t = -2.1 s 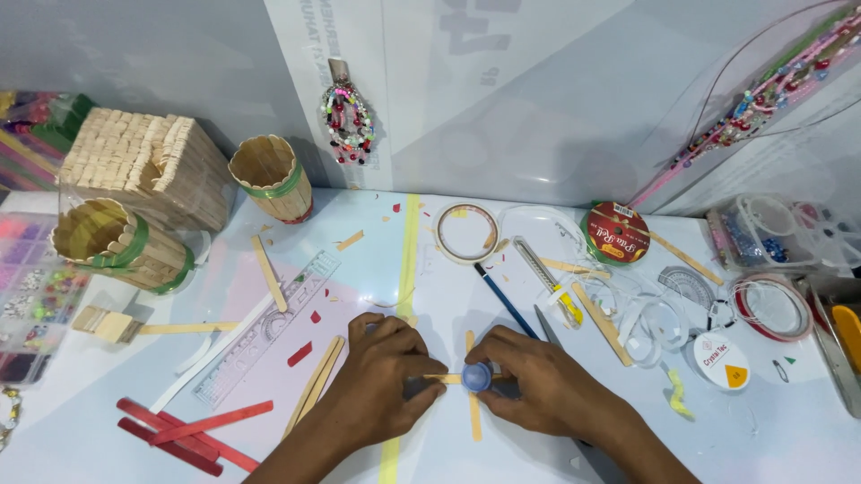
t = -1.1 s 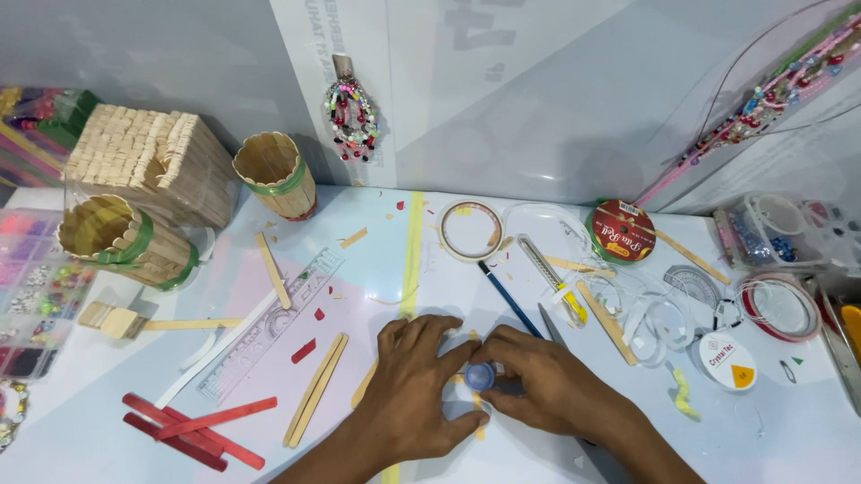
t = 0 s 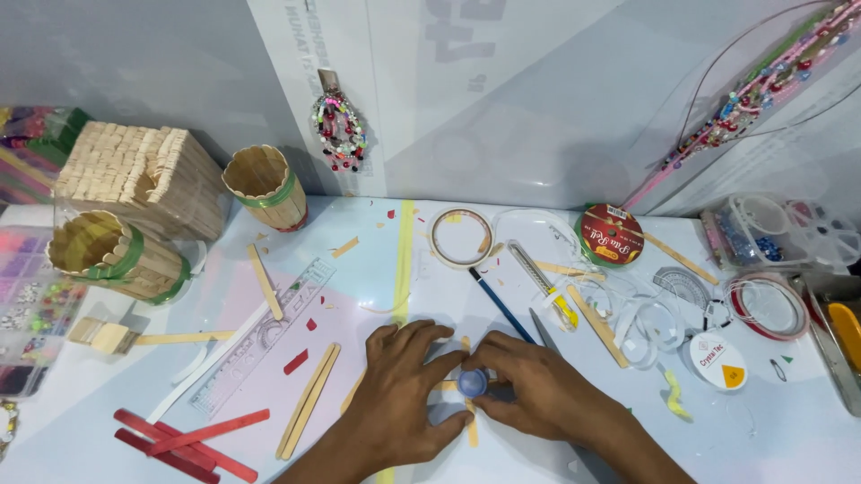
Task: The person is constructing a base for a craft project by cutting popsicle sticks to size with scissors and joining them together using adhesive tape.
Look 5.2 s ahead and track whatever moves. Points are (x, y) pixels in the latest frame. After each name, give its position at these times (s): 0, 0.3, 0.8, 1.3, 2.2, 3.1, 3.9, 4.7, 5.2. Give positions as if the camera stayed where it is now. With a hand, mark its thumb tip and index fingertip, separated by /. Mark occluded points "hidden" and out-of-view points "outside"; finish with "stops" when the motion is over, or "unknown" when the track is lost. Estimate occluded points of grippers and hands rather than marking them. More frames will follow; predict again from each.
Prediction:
left hand: (468, 414)/(469, 361) (468, 417)/(466, 362) (469, 413)/(468, 364) (463, 402)/(466, 364) (445, 415)/(474, 395) (477, 437)/(470, 353) (473, 433)/(470, 358) (445, 421)/(451, 320) (442, 407)/(457, 332)

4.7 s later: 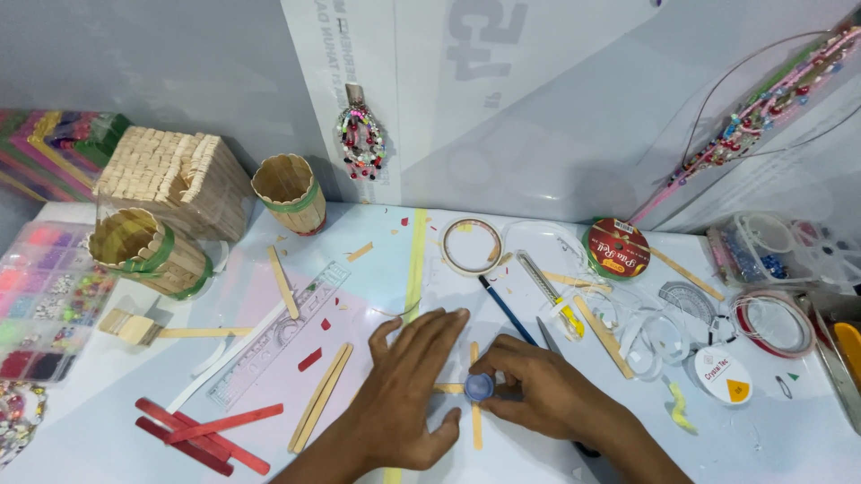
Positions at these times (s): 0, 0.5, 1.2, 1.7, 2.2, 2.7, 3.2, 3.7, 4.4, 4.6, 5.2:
small blue glue bottle: (480, 387) (481, 387) (480, 386) (480, 386) (480, 386) (504, 376) (498, 416) (497, 389) (481, 383) (484, 380) (485, 388)
plain wooden popsicle stick: (476, 402) (476, 402) (476, 402) (476, 401) (477, 402) (476, 396) (456, 382) stops
plain wooden popsicle stick: (460, 389) (460, 389) (460, 389) (460, 389) (460, 389) (460, 389) (460, 389) (479, 363) (469, 374) stops
left hand: (455, 416)/(463, 319) (452, 403)/(469, 330) (482, 426)/(477, 325) (482, 428)/(475, 323) (481, 429)/(475, 323) (481, 429)/(473, 322) (458, 411)/(452, 310) (454, 408)/(446, 307) (458, 409)/(452, 311) (460, 409)/(452, 312) (452, 390)/(449, 310)
right hand: (482, 405)/(473, 381) (484, 404)/(478, 382) (485, 407)/(474, 378) (484, 406)/(471, 379) (484, 407)/(473, 378) (508, 396)/(502, 367) (503, 436)/(488, 414) (496, 405)/(495, 385) (479, 401)/(478, 380) (482, 398)/(478, 375) (485, 407)/(478, 382)

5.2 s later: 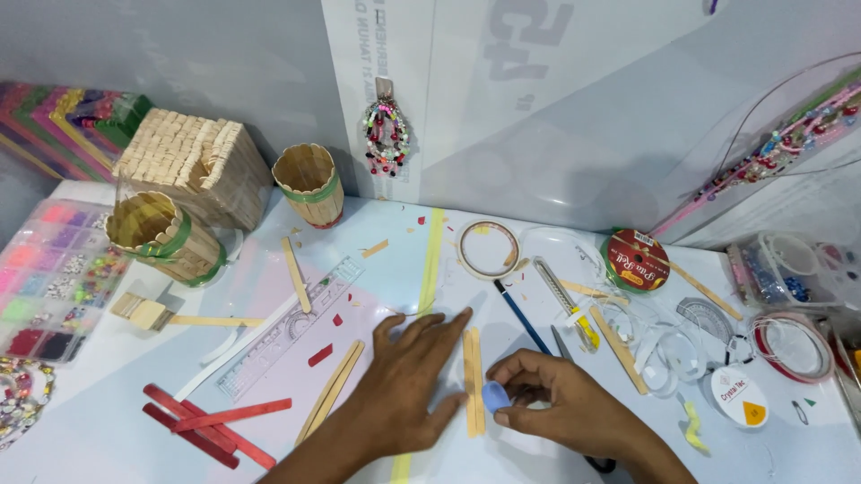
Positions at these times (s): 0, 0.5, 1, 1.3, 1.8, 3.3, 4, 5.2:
small blue glue bottle: (496, 397) (523, 375) (522, 378) (520, 379) (516, 383) (514, 378) (504, 377) (502, 370)
plain wooden popsicle stick: hidden (407, 359) (441, 373) (442, 373) (451, 379) (450, 378) (457, 380) (466, 385)
plain wooden popsicle stick: hidden (404, 351) (434, 370) (434, 371) (442, 376) (438, 371) (445, 379) (455, 384)
left hand: (464, 397)/(465, 315) (396, 366)/(382, 365) (445, 376)/(441, 346) (445, 384)/(437, 340) (460, 382)/(447, 317) (439, 368)/(426, 311) (457, 415)/(457, 346) (464, 418)/(467, 336)
right hand: (496, 416)/(490, 390) (526, 393)/(519, 372) (525, 396)/(520, 373) (522, 399)/(516, 373) (516, 402)/(513, 375) (515, 399)/(512, 371) (501, 395)/(491, 362) (499, 391)/(492, 357)

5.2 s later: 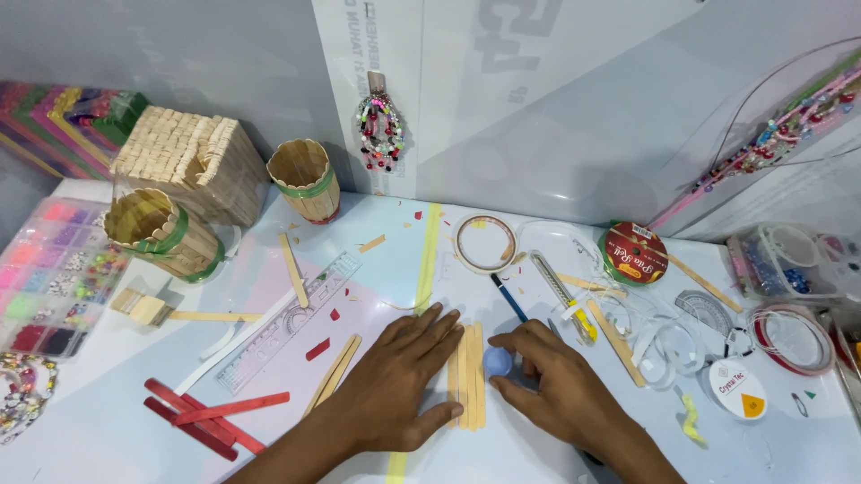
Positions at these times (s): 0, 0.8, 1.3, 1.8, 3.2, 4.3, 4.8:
small blue glue bottle: (499, 362) (475, 377) (484, 363) (538, 365) hidden (545, 375) (545, 375)
plain wooden popsicle stick: (463, 376) (459, 390) (460, 376) (454, 403) stops
plain wooden popsicle stick: (453, 376) (452, 380) (453, 375) (449, 378) (446, 404) stops
plain wooden popsicle stick: hidden hidden hidden hidden hidden (317, 352) (334, 355)
left hand: (461, 409)/(464, 328) (464, 415)/(461, 336) (464, 410)/(458, 324) (455, 396)/(450, 322) (222, 184)/(203, 187) (275, 302)/(279, 275) (321, 356)/(334, 357)
right hand: (497, 383)/(489, 349) (471, 392)/(463, 361) (479, 381)/(475, 351) (535, 382)/(537, 354) (481, 364)/(492, 352) (342, 346)/(337, 352) (351, 353)/(345, 352)

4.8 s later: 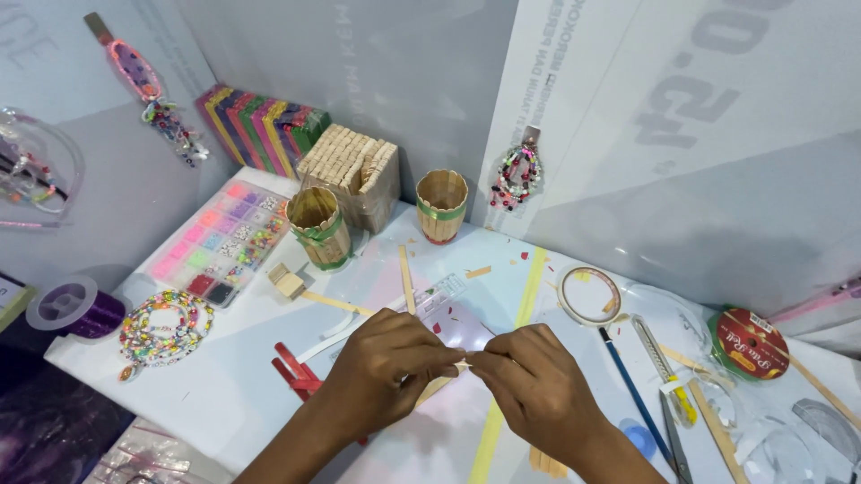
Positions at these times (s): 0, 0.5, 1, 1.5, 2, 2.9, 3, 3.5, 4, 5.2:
plain wooden popsicle stick: (543, 463) (543, 463) (543, 463) (543, 463) (543, 463) (543, 463) (543, 463) (543, 463) (543, 463) (575, 412)
plain wooden popsicle stick: (534, 457) (534, 457) (534, 457) (534, 457) (534, 457) (534, 457) (534, 457) (534, 457) (534, 457) (556, 411)
plain wooden popsicle stick: (463, 359) (478, 369) (479, 374) (508, 362) (526, 365) (623, 376) (642, 374) (666, 388) (633, 419) (620, 419)
left hand: (448, 358)/(463, 361) (457, 368)/(466, 377) (446, 371)/(468, 383) (473, 368)/(471, 359) (499, 372)/(494, 370) (539, 361)/(558, 365) (538, 359)/(556, 364) (575, 386)/(564, 384) (547, 403)/(556, 370) (549, 445)/(555, 388)
right hand: (479, 361)/(475, 359) (493, 367)/(477, 370) (498, 372)/(482, 375) (524, 365)/(523, 359) (534, 367)/(512, 371) (593, 406)/(587, 375) (588, 407)/(599, 373) (601, 397)/(607, 390) (601, 446)/(605, 422) (590, 458)/(582, 387)

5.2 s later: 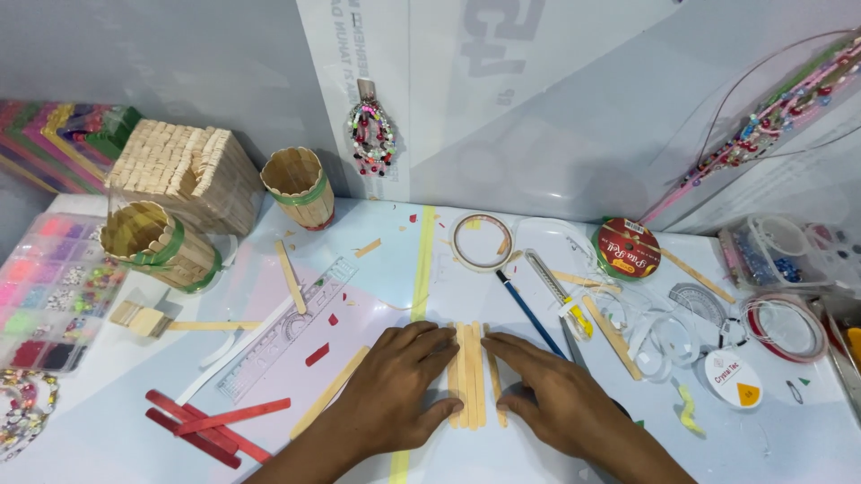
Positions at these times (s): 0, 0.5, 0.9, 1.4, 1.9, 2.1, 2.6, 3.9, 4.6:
plain wooden popsicle stick: (495, 375) (489, 377) (488, 377) (482, 377) (485, 390) stops
pair of wooden popsicle sticks: (330, 393) (330, 393) (330, 393) (286, 408) (296, 406) (300, 415) (357, 423) (451, 380) (491, 369)
left hand: (460, 407)/(456, 350) (463, 406)/(459, 353) (461, 399)/(461, 352) (328, 385)/(317, 371) (340, 391)/(338, 392) (374, 385)/(370, 385) (418, 397)/(432, 382) (438, 385)/(442, 372) (430, 376)/(436, 370)
right hand: (504, 404)/(485, 339) (493, 402)/(485, 337) (490, 403)/(480, 347) (492, 401)/(485, 347) (494, 392)/(491, 348) (472, 389)/(468, 365) (448, 347)/(440, 354) (485, 344)/(488, 339) (486, 347)/(497, 344)

